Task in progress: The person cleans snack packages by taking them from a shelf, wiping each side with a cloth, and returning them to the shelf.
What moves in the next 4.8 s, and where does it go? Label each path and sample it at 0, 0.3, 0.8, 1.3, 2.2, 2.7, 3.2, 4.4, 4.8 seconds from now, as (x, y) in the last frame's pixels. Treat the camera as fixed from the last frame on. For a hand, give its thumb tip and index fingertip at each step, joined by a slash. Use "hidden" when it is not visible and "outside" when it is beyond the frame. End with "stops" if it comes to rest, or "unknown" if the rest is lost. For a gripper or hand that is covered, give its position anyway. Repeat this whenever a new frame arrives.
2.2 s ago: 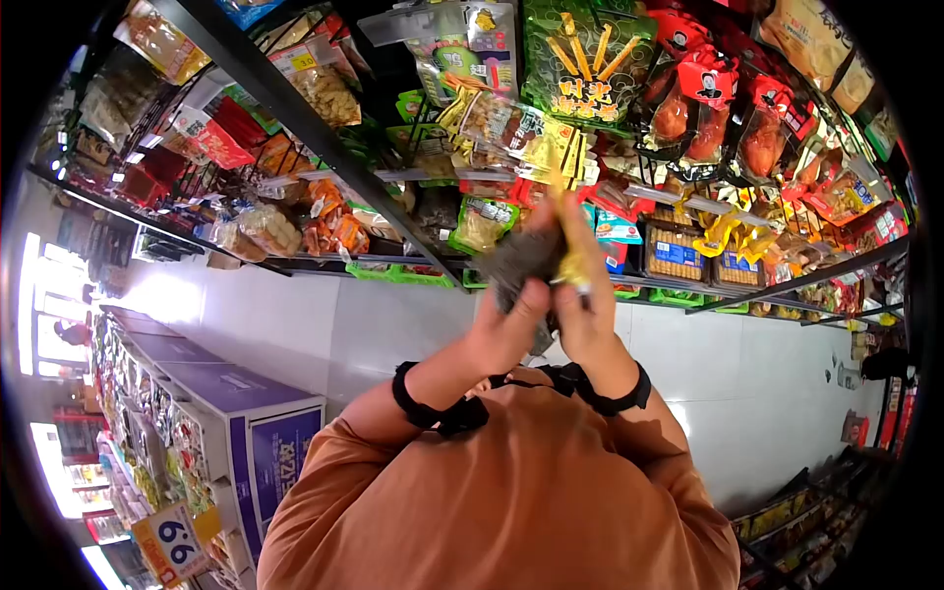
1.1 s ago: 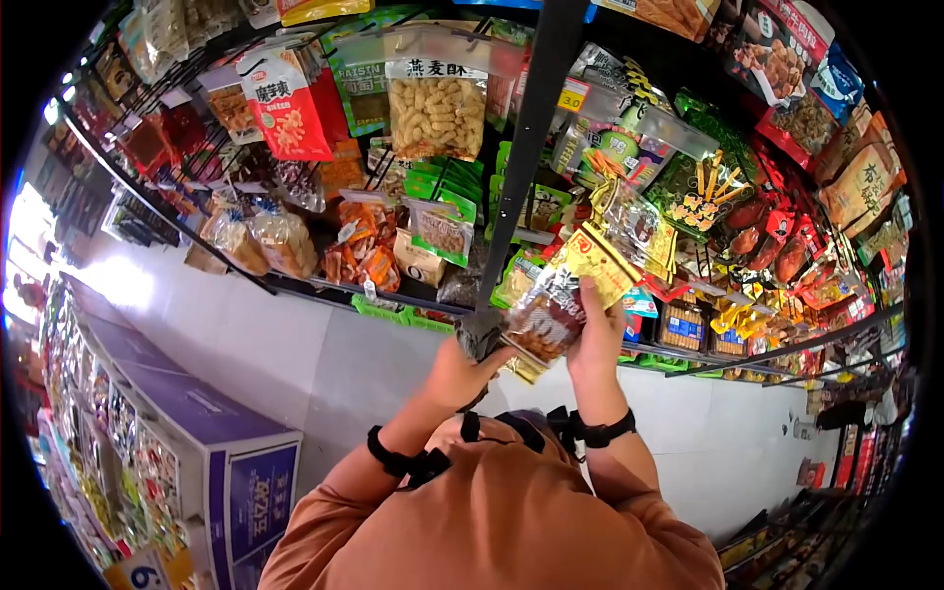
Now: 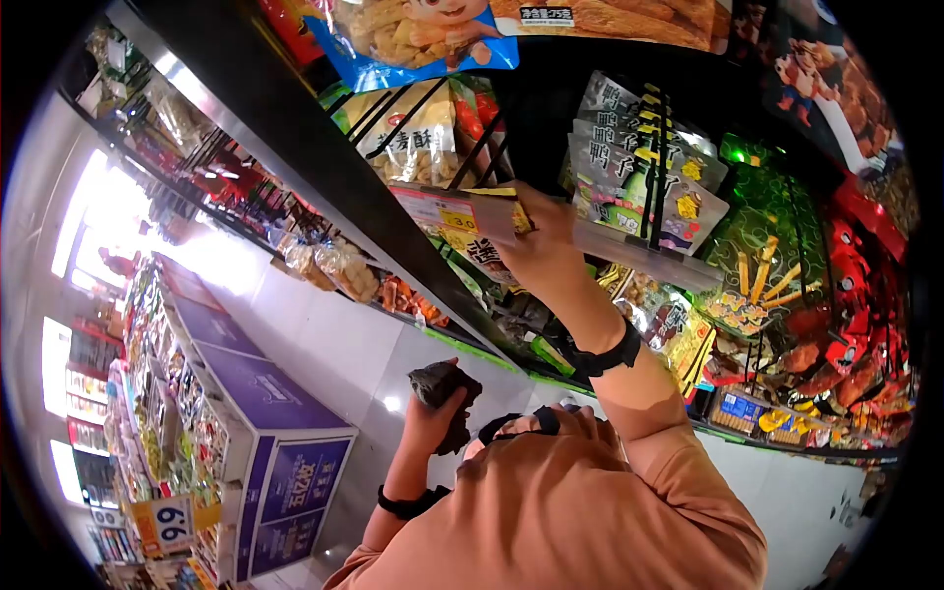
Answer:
dark gray cloth: (443, 389) (440, 397) (408, 390) (375, 392) (412, 389) (513, 369) (560, 334) (453, 375) (426, 389)
yellow peanut packet: (484, 236) (482, 230) (490, 235) (542, 197) (546, 125) stops
yellow peanut packet: (671, 324) (671, 324) (671, 324) (671, 324) (671, 324) (671, 324) (663, 322) (507, 258) (490, 231)
left hand: (463, 389)/(454, 359) (459, 393)/(448, 366) (425, 389)/(421, 360) (389, 394)/(389, 368) (427, 392)/(430, 365) (529, 383)/(538, 357) (579, 334)/(583, 306) (467, 387)/(470, 350) (443, 391)/(436, 359)
right hand: (487, 207)/(490, 188) (483, 198)/(490, 185) (472, 195)/(480, 157) (514, 126)/(515, 124) (522, 282)/(504, 250) (675, 381)/(684, 356) (688, 377)/(694, 351) (522, 220)/(531, 199) (496, 181)/(507, 165)

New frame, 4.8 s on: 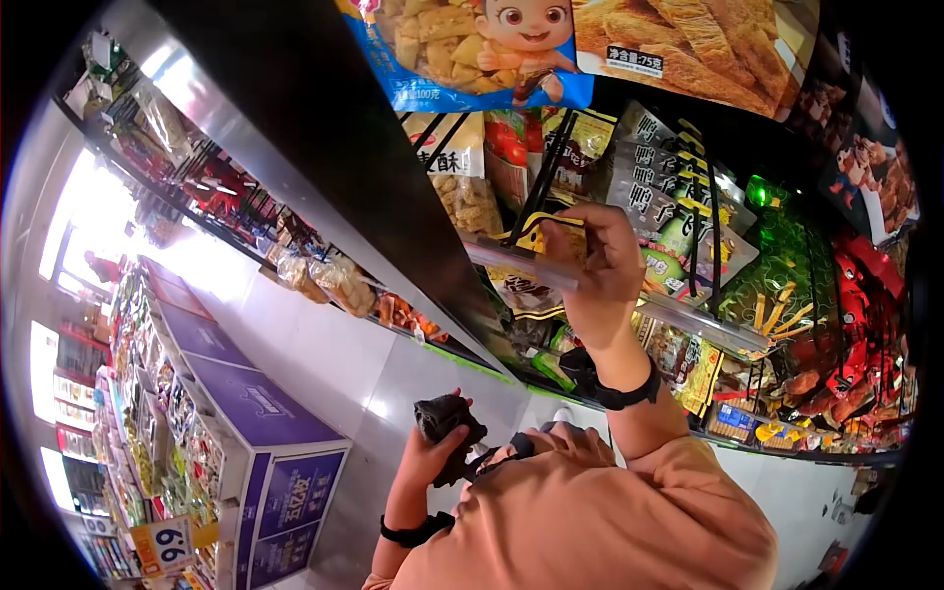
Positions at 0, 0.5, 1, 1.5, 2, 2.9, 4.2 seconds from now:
dark gray cloth: (447, 422) (439, 423) (415, 434) (406, 431) (455, 422) (606, 360) (460, 406)
yellow peanut packet: (531, 273) (529, 286) (545, 275) (565, 171) stops
yellow peanut packet: (681, 361) (681, 361) (681, 361) (681, 361) (681, 361) (678, 360) (521, 280)
left hand: (466, 424)/(455, 390) (457, 425)/(449, 396) (431, 436)/(429, 404) (423, 436)/(421, 403) (469, 428)/(473, 396) (621, 377)/(625, 359) (474, 402)/(468, 377)
right hand: (548, 226)/(560, 209) (535, 254)/(551, 224) (538, 221)/(558, 204) (579, 134)/(600, 131) (572, 340)/(578, 318) (707, 378)/(726, 364) (545, 232)/(555, 217)

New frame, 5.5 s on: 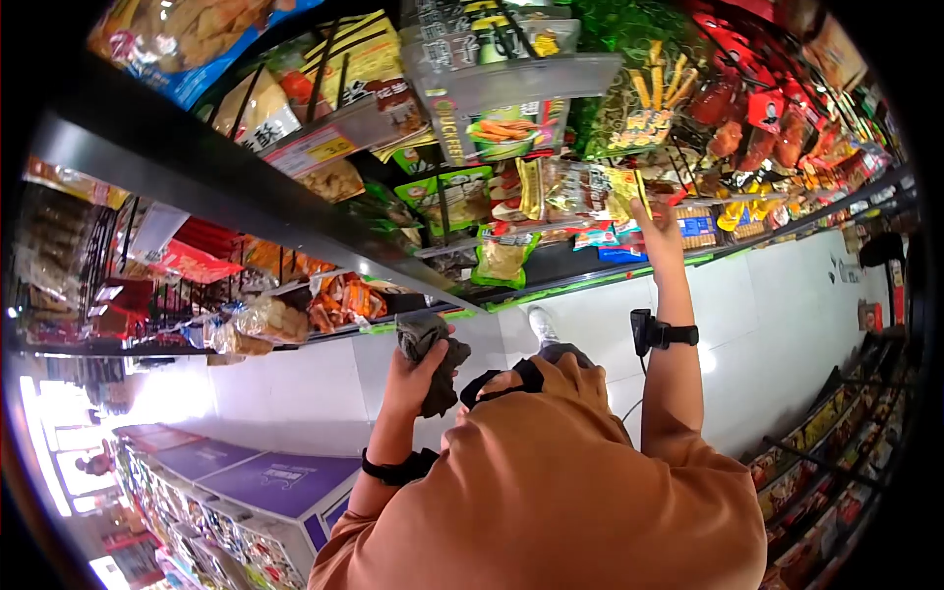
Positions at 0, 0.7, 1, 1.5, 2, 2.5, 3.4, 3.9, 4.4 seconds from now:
dark gray cloth: (429, 345) (428, 329) (424, 369) (399, 385) (380, 387) (388, 395) (523, 400) (519, 395) hidden
yellow peanut packet: (586, 192) (494, 203) (392, 174) (393, 168) (408, 118) (379, 112) stops
silver and green duck wing pouch: (509, 96) (509, 96) (509, 96) (509, 96) (509, 96) (509, 96) (513, 79) (564, 268) (425, 384)
left hand: (443, 340)/(438, 314) (442, 318)/(430, 300) (431, 354)/(414, 339) (403, 372)/(389, 357) (388, 376)/(378, 356) (397, 388)/(395, 368) (518, 384)/(501, 367) (491, 385)/(479, 361) (470, 414)/(460, 335)
right hand: (634, 203)/(643, 205) (489, 140)/(484, 126) (348, 130)/(359, 103) (344, 122)/(340, 99) (345, 57)/(362, 45) (536, 133)/(565, 101) (532, 128)/(544, 114) (632, 276)/(611, 262) (499, 467)/(458, 411)

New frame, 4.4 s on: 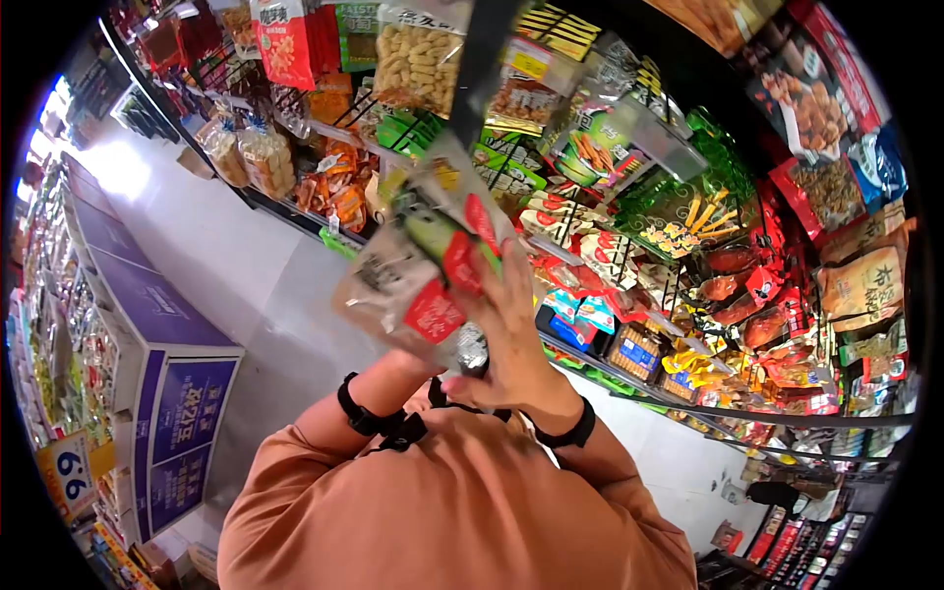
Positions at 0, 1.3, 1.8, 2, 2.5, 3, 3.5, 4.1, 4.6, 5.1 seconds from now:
dark gray cloth: hidden (663, 461) (663, 463) (620, 463) (626, 441) (632, 415) (638, 385) (654, 398) (610, 425) (646, 391)
silver and green duck wing pouch: (431, 258) (695, 430) (734, 418) (718, 411) (417, 332) (438, 263) (656, 364) (653, 417) (642, 353) (651, 391)
left hand: (439, 312)/(466, 256) (670, 479)/(687, 394) (652, 497)/(687, 476) (622, 474)/(655, 447) (334, 340)/(422, 255) (431, 261)/(482, 226) (633, 419)/(655, 338) (678, 411)/(659, 325) (600, 459)/(639, 387) (649, 428)/(700, 394)
right hand: (439, 367)/(449, 291) (653, 458)/(677, 395) (701, 451)/(670, 408) (712, 486)/(688, 400) (408, 432)/(418, 370) (426, 351)/(449, 272) (645, 432)/(617, 332) (596, 470)/(653, 394) (651, 359)/(606, 321) (656, 384)/(646, 347)

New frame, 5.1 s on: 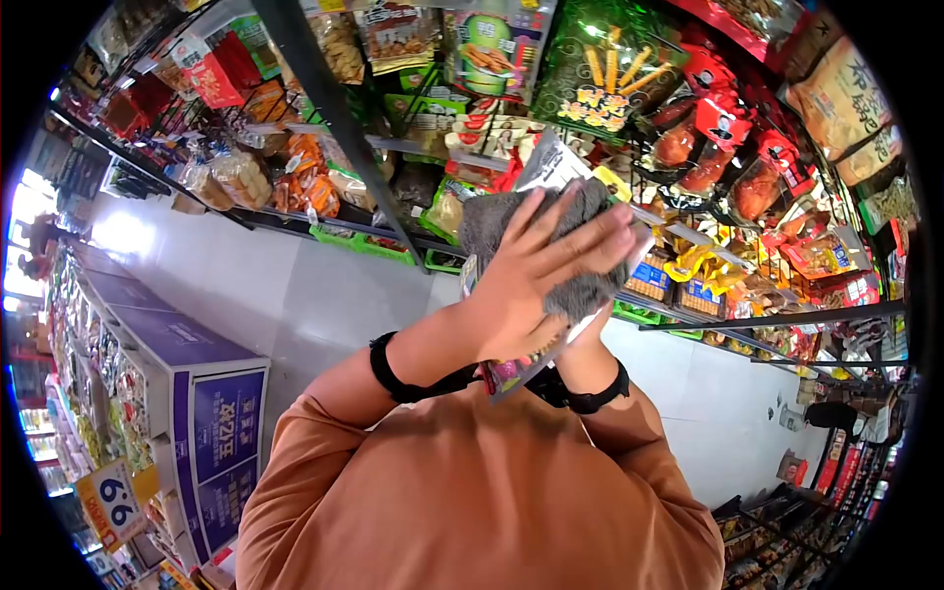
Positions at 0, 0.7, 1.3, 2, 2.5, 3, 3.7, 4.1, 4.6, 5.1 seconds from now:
dark gray cloth: (546, 248) (559, 308) (448, 263) (561, 270) (528, 273) (403, 243) (300, 222) (307, 165) (495, 197) (524, 154)
silver and green duck wing pouch: (561, 251) (544, 199) (490, 154) (593, 221) (553, 269) (419, 252) (354, 193) (326, 200) (529, 139) (580, 170)
left hand: (577, 302)/(627, 235) (577, 323)/(591, 269) (502, 348)/(535, 279) (575, 254)/(577, 181) (541, 267)/(518, 180) (416, 181)/(440, 176) (322, 186)/(323, 177) (310, 140)/(326, 126) (546, 255)/(551, 175) (543, 136)/(519, 80)
right hand: (589, 253)/(565, 212) (596, 212)/(547, 194) (592, 201)/(553, 161) (585, 290)/(566, 231) (551, 321)/(534, 238) (405, 325)/(402, 196) (339, 190)/(424, 102) (320, 243)/(321, 188) (587, 165)/(515, 151) (619, 261)/(562, 187)

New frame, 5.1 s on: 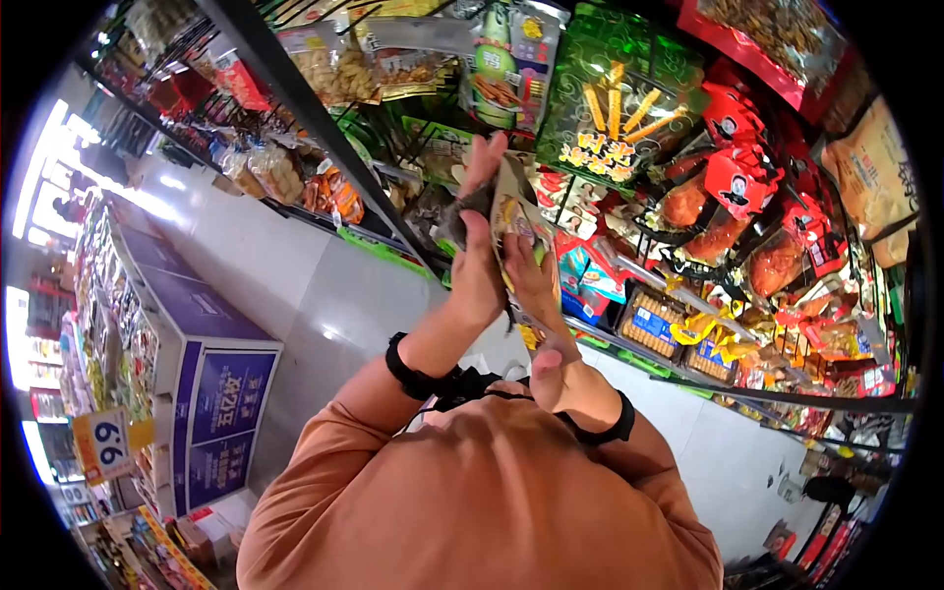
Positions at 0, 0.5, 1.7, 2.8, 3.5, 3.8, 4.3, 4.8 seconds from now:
dark gray cloth: (460, 221) (377, 258) (580, 283) (395, 263) (534, 308) (545, 319) (482, 307) (419, 293)
silver and green duck wing pouch: (519, 243) (396, 191) (592, 340) (499, 237) (638, 321) (607, 316) (590, 260) (495, 199)
left hand: (469, 208)/(477, 132) (409, 265)/(399, 169) (591, 271)/(629, 285) (427, 349)/(460, 235) (547, 314)/(574, 215) (552, 302)/(560, 213) (496, 297)/(482, 231) (437, 335)/(467, 254)
right hand: (542, 351)/(504, 258) (447, 335)/(389, 172) (570, 375)/(624, 316) (499, 284)/(479, 227) (559, 311)/(606, 245) (559, 341)/(599, 291) (593, 283)/(549, 241) (514, 217)/(535, 189)

